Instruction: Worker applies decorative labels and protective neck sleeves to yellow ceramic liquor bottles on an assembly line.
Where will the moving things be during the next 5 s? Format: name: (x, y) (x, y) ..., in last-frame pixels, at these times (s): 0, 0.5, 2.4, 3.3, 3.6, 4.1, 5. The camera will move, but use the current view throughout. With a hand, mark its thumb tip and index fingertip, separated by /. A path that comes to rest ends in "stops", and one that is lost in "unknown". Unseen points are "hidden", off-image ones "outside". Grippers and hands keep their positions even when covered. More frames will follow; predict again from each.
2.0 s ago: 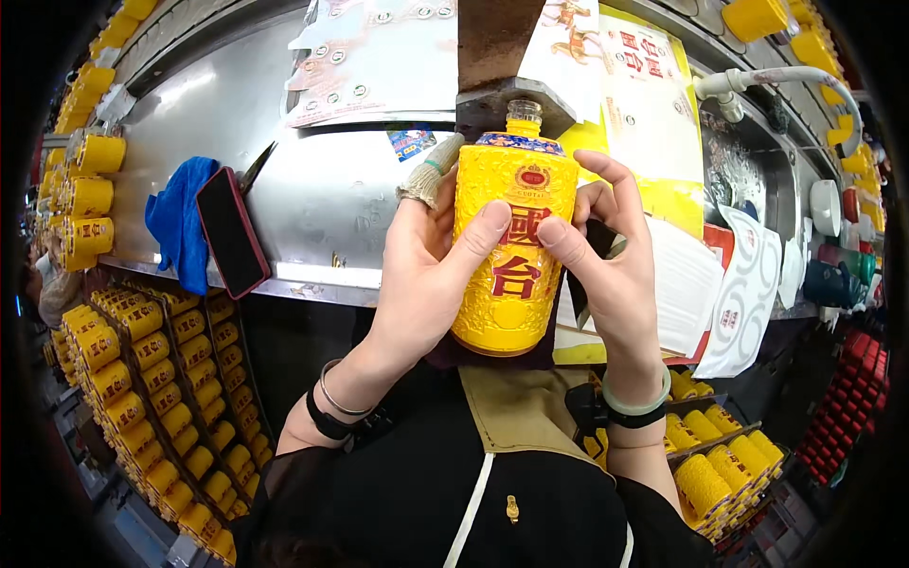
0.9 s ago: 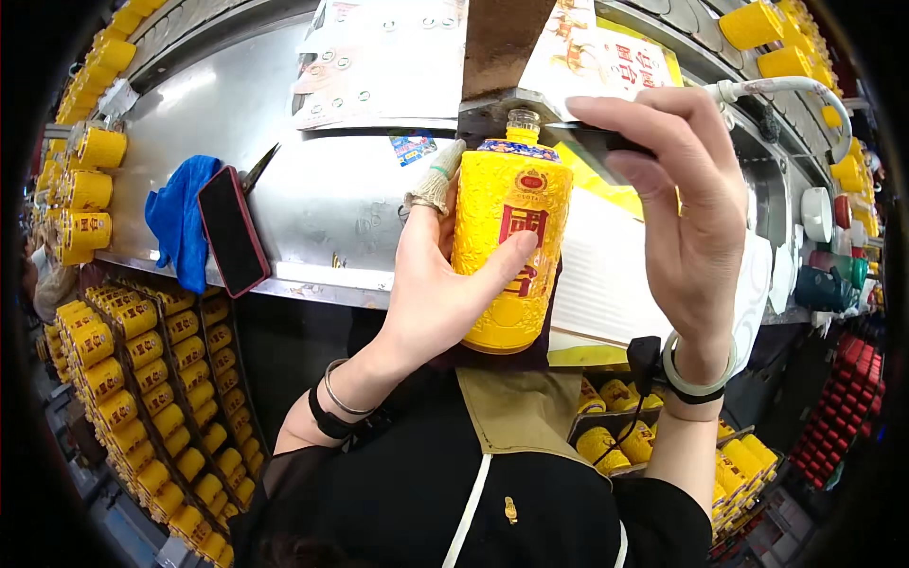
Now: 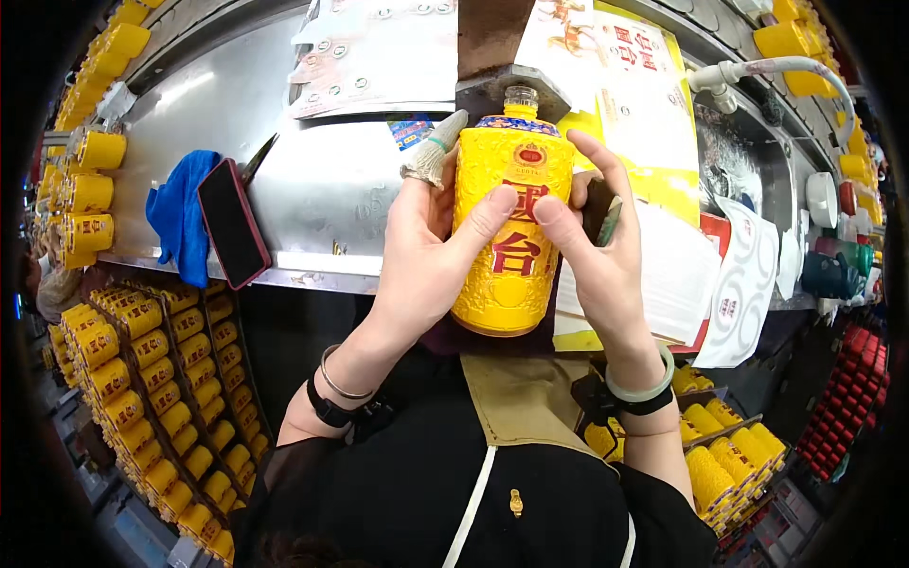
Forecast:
black squeegee with green edge: (602, 216) (600, 217) (585, 243) (543, 197) (523, 336) (601, 223) (607, 224)
left hand: (508, 192)/(468, 123) (502, 189)/(467, 123) (496, 241)/(458, 158) (524, 257)/(469, 158) (466, 298)/(421, 164) (499, 305)/(495, 235) (505, 317)/(538, 259)
right hand: (537, 204)/(567, 142) (531, 204)/(566, 142) (530, 255)/(555, 177) (575, 197)/(550, 163) (545, 354)/(523, 357) (604, 214)/(621, 188) (623, 208)/(627, 179)

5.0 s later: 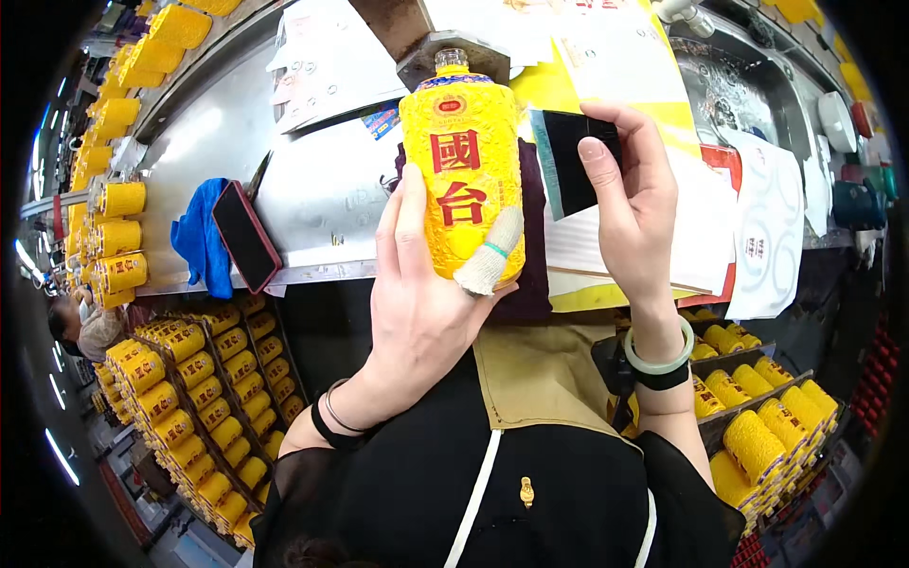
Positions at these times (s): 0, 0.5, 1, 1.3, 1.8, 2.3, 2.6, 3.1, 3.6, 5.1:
yellow liquor bottle with red characters: (462, 179) (463, 181) (437, 182) (437, 182) (453, 185) (467, 178) (469, 173) (469, 177) (470, 177) (461, 182)
black squeegee with green edge: (574, 162) (490, 122) (418, 271) (453, 62) (575, 52) (615, 143) (596, 154) (591, 152) (580, 148) (517, 209)
left hand: (496, 280)/(506, 210) (497, 303)/(406, 182) (306, 335)/(350, 168) (287, 327)/(350, 165) (489, 320)/(448, 166) (523, 268)/(455, 174) (536, 272)/(473, 180) (503, 234)/(448, 153) (515, 239)/(441, 155) (382, 290)/(394, 169)
right hand: (585, 141)/(585, 112) (524, 180)/(497, 159) (464, 260)/(425, 240) (475, 94)/(448, 74) (567, 45)/outside (611, 131)/(636, 96) (605, 143)/(622, 108) (606, 136)/(601, 97) (595, 129)/(588, 94) (525, 216)/(529, 178)

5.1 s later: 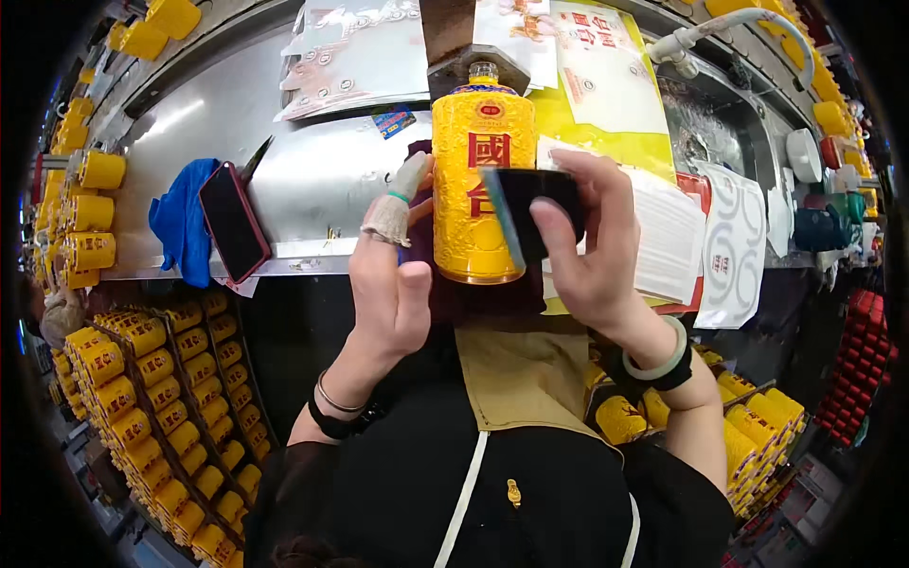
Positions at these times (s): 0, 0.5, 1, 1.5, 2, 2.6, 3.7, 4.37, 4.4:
black squeegee with green edge: (531, 210) (574, 177) (596, 196) (604, 212) (595, 256) (569, 252) (563, 239) stops
decal with round green and white emblem: hidden hidden hidden hidden (503, 252) (494, 231) stops
left hand: (418, 268)/(418, 164) (470, 272)/(430, 173) (346, 107)/(333, 81) (337, 81)/(345, 51) (475, 251)/(491, 171) (486, 256)/(425, 174) (501, 267)/(438, 181) stops
right hand: (536, 218)/(545, 184) (576, 170)/(584, 150) (611, 184)/(617, 163) (620, 204)/(631, 183) (548, 243)/(564, 182) (508, 247)/(539, 184) (502, 231)/(530, 178) stops

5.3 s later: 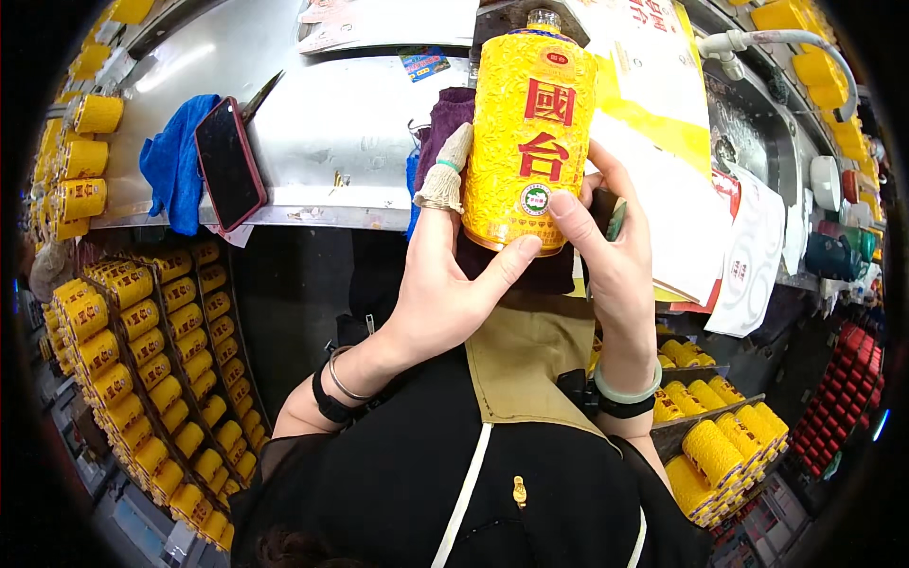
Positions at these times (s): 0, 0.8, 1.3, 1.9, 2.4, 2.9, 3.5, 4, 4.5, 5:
black squeegee with green edge: (608, 216) (668, 174) (616, 230) (601, 252) (595, 258) (587, 261) (587, 263) (563, 281) (602, 261) (486, 259)
decal with round green and white emblem: (535, 200) (528, 200) (518, 196) (521, 193) (525, 196) (534, 198) (534, 198) (564, 199) (561, 201) (542, 200)
left hand: (531, 242)/(468, 135) (536, 233)/(468, 130) (545, 228)/(471, 128) (528, 276)/(525, 187) (505, 255)/(464, 143) (527, 229)/(481, 118) (524, 275)/(500, 163) (495, 234)/(468, 154) (507, 237)/(469, 145) (493, 234)/(455, 140)
right hand: (544, 198)/(574, 144) (664, 187)/(684, 159) (627, 225)/(649, 188) (607, 246)/(622, 221) (607, 256)/(619, 224) (599, 253)/(611, 222) (600, 256)/(610, 227) (564, 270)/(579, 250) (614, 246)/(623, 228) (547, 264)/(525, 232)

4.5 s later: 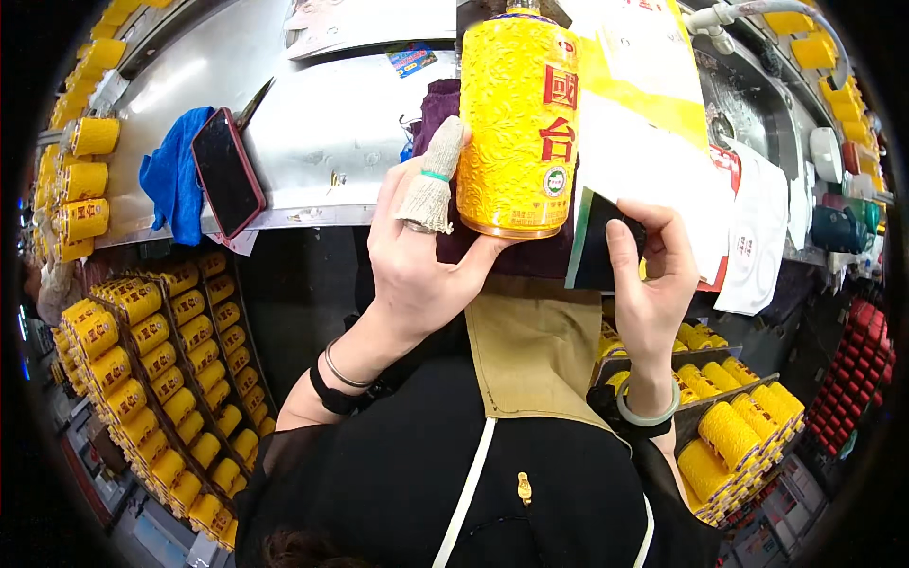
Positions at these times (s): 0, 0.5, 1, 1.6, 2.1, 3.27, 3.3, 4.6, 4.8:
black squeegee with green edge: (602, 241) (481, 242) (501, 179) (556, 32) (504, 262) (580, 254) (579, 255) (666, 82) (677, 52)
decal with round green and white emblem: (555, 183) (536, 183) (513, 182) (488, 181) (482, 181) (542, 181) (541, 181) (530, 187) (528, 188)
left hand: (505, 223)/(458, 133) (491, 221)/(445, 129) (477, 227)/(444, 143) (489, 221)/(443, 136) (486, 221)/(442, 136) (486, 223)/(457, 164) (488, 222)/(448, 153) (481, 220)/(437, 135) (526, 256)/(465, 112)
right hand: (613, 226)/(621, 207) (543, 245)/(517, 212) (525, 175)/(527, 143) (559, 61)/(561, 41) (514, 296)/(506, 286) (587, 240)/(604, 224) (581, 239)/(599, 224) (562, 168)/(527, 140) (673, 57)/(693, 23)

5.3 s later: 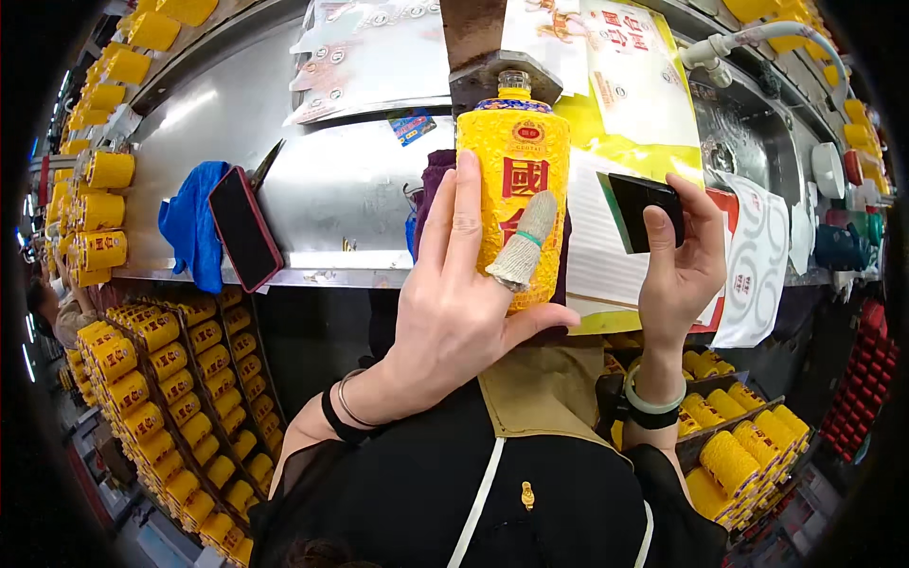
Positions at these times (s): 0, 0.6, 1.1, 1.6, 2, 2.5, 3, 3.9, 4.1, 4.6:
yellow liquor bottle with red characters: (513, 203) (513, 201) (510, 200) (509, 204) (509, 207) (506, 201) (508, 195) (506, 198) (507, 197) (493, 207)
black squeegee with green edge: (639, 210) (630, 216) (625, 214) (632, 173) (569, 97) (538, 160) (573, 154) (558, 313) (586, 300) (612, 290)
decal with round green and white emblem: (518, 269) (521, 270) (521, 271) (517, 272) (520, 270) (498, 260) (488, 250) (526, 251) (525, 250) hidden
left hand: (563, 319)/(531, 203) (568, 284)/(523, 177) (560, 289)/(521, 179) (553, 300)/(500, 192) (540, 327)/(487, 197) (479, 289)/(447, 214) (478, 273)/(444, 204) (492, 294)/(504, 281) (468, 284)/(468, 259) (499, 292)/(431, 230)
right hand: (646, 209)/(667, 179) (637, 213)/(657, 185) (631, 211)/(650, 182) (636, 174)/(662, 142) (571, 119)/(551, 82) (561, 231)/(538, 215) (581, 201)/(581, 182) (560, 304)/(578, 283) (594, 284)/(599, 271) (631, 276)/(634, 259)

